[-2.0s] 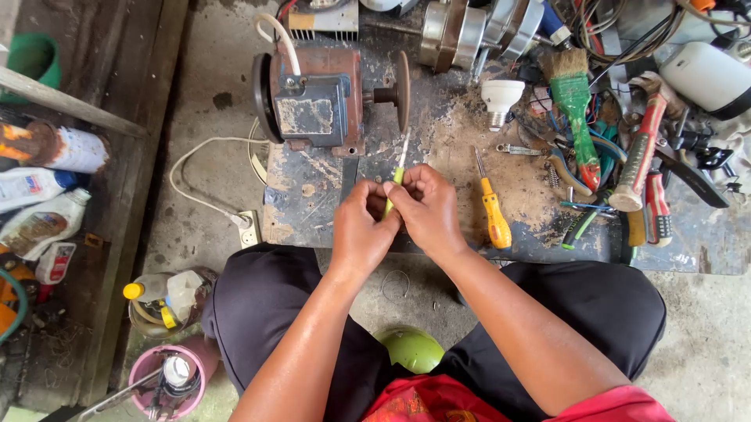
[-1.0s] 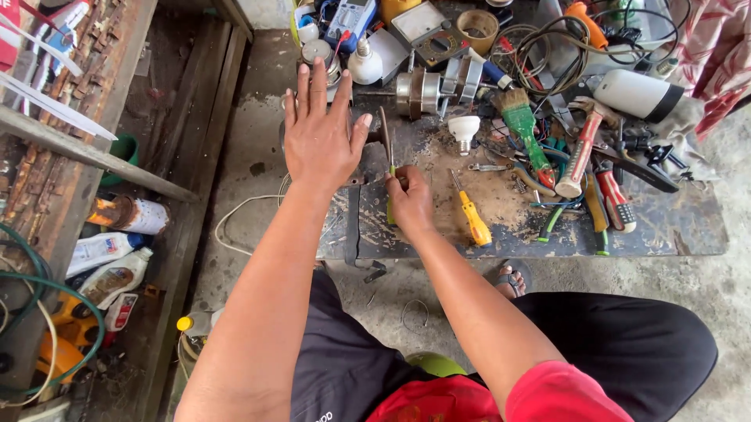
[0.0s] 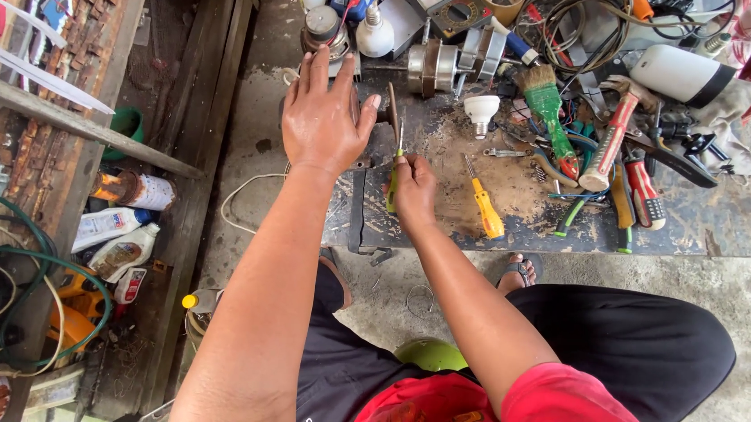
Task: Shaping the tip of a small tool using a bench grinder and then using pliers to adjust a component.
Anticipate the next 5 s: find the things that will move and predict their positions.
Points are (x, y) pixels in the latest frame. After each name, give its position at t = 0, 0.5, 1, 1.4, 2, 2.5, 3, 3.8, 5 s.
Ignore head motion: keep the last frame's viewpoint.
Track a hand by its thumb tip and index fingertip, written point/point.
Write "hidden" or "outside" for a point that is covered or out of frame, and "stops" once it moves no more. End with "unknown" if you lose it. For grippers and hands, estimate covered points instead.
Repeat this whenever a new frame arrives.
green-handled screwdriver: (398, 162) (403, 166) (400, 168) (397, 169) (399, 175) (397, 183) (405, 181) (396, 204) (396, 176)
left hand: (372, 97)/(350, 59) (371, 96)/(347, 62) (369, 97)/(346, 65) (368, 98)/(346, 67) (367, 100)/(344, 72) stops
right hand: (402, 161)/(395, 162) (401, 163)/(397, 167) (399, 169)/(394, 171) (403, 160)/(391, 164) (402, 170)/(402, 174) (401, 177)/(394, 179) (403, 173)/(398, 175) (399, 193)/(396, 196) (398, 177)/(388, 186)

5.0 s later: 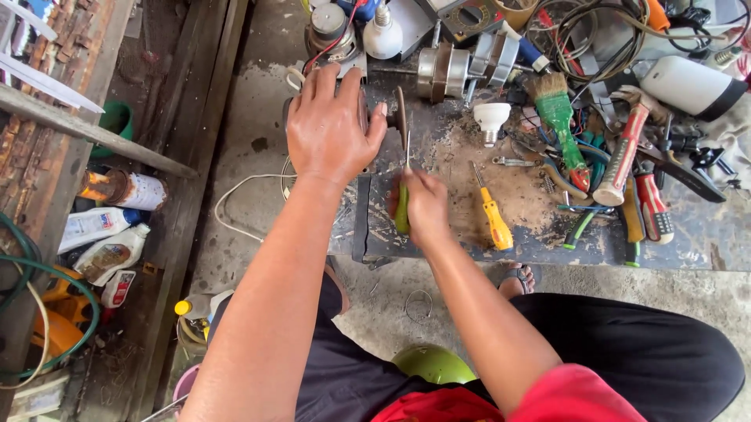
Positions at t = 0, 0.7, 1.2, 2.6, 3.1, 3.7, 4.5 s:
green-handled screwdriver: (406, 181) (413, 180) (415, 241) (408, 170) (415, 178) (415, 204) (407, 206)
right hand: (408, 182)/(397, 191) (415, 173)/(400, 177) (421, 235)/(402, 241) (406, 170)/(396, 169) (411, 177)/(401, 182) (415, 202)/(403, 200) (405, 210)/(394, 208)

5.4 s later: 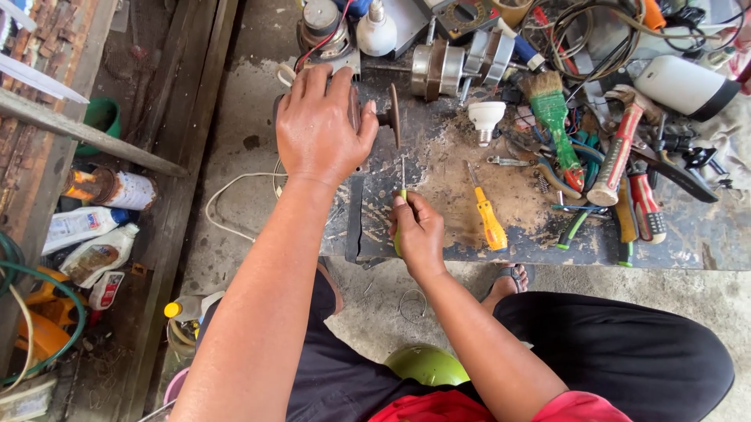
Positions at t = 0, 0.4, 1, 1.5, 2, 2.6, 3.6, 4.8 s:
green-handled screwdriver: (402, 203) (403, 198) (403, 182) (406, 196) (389, 215) (406, 222) (391, 257) (414, 223)
right hand: (402, 204)/(393, 198) (402, 196)/(396, 193) (389, 188)/(403, 187) (393, 200)/(406, 202) (380, 218)/(392, 220) (403, 221)/(400, 209) (391, 257)/(380, 249) (406, 232)/(410, 219)

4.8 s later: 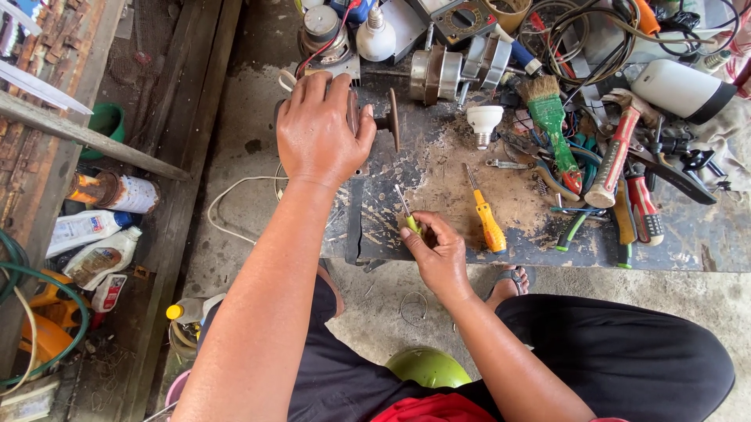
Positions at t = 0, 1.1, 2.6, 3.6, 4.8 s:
green-handled screwdriver: (412, 224) (401, 190) (438, 287) (450, 293) (434, 226)
left hand: (362, 106)/(343, 79) (362, 107)/(342, 80) (424, 247)/(427, 236) (427, 267)/(425, 254) (408, 213)/(403, 190)
right hand: (404, 233)/(409, 220) (388, 204)/(396, 213) (431, 287)/(424, 276) (431, 295)/(441, 282) (434, 220)/(422, 202)

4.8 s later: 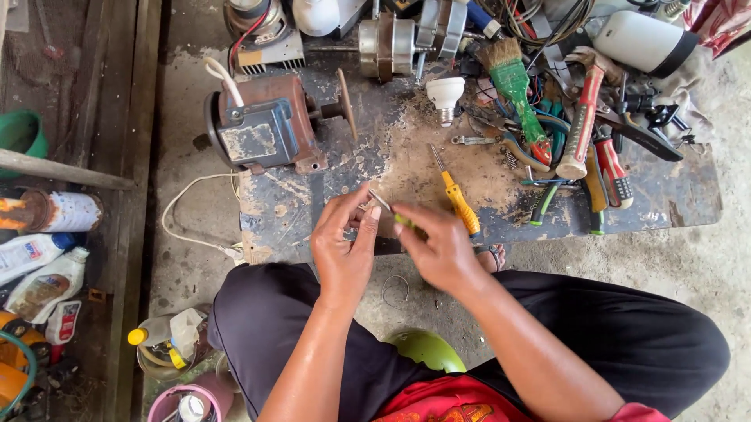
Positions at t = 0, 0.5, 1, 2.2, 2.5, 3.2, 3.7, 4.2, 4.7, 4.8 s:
green-handled screwdriver: (405, 219) (399, 140) (393, 142) (379, 227) (375, 244) (403, 303) (400, 259) (382, 265) stops
left hand: (375, 209)/(367, 184) (390, 219)/(383, 195) (391, 222)/(385, 199) (371, 213)/(375, 206) (351, 212)/(357, 214) (357, 224)/(352, 222) (402, 263)/(398, 250) (375, 236)/(374, 228) (382, 241)/(386, 234) (386, 245)/(389, 240)
right hand: (404, 213)/(389, 194) (405, 146)/(392, 142) (398, 149)/(386, 144) (388, 232)/(379, 224) (389, 257)/(378, 258) (409, 267)/(400, 253) (406, 254)/(401, 237) (392, 268)/(391, 254) stops

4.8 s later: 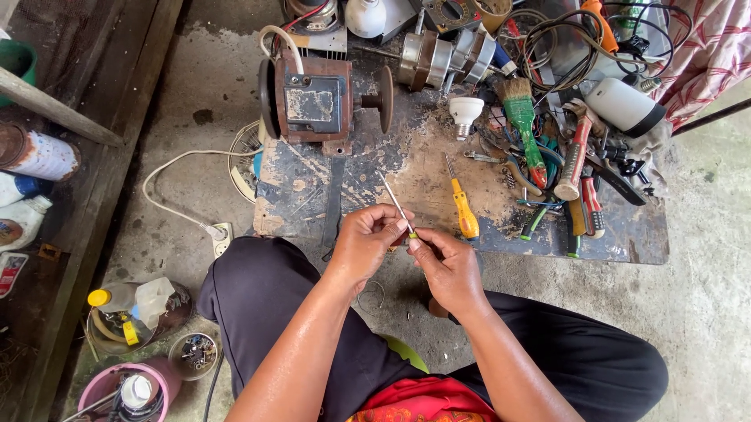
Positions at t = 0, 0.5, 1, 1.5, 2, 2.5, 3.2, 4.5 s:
green-handled screwdriver: (412, 234) (415, 237) (415, 241) (426, 244) (473, 169) (484, 175) (484, 175) (470, 163)
yellow-handled screwdriver: (460, 200) (460, 200) (460, 200) (460, 200) (460, 200) (440, 222) (437, 220) (459, 184)
left hand: (409, 223)/(412, 219) (416, 228)/(419, 228) (418, 225)/(418, 228) (423, 221)/(423, 227) (419, 214)/(417, 201) (409, 195)/(413, 189) (405, 191)/(413, 191) (401, 188)/(404, 182)
right hand: (412, 242)/(410, 233) (416, 240)/(407, 236) (416, 238)/(407, 237) (423, 238)/(415, 239) (458, 189)/(466, 181) (433, 221)/(427, 217) (430, 224)/(432, 221) (464, 173)/(461, 164)

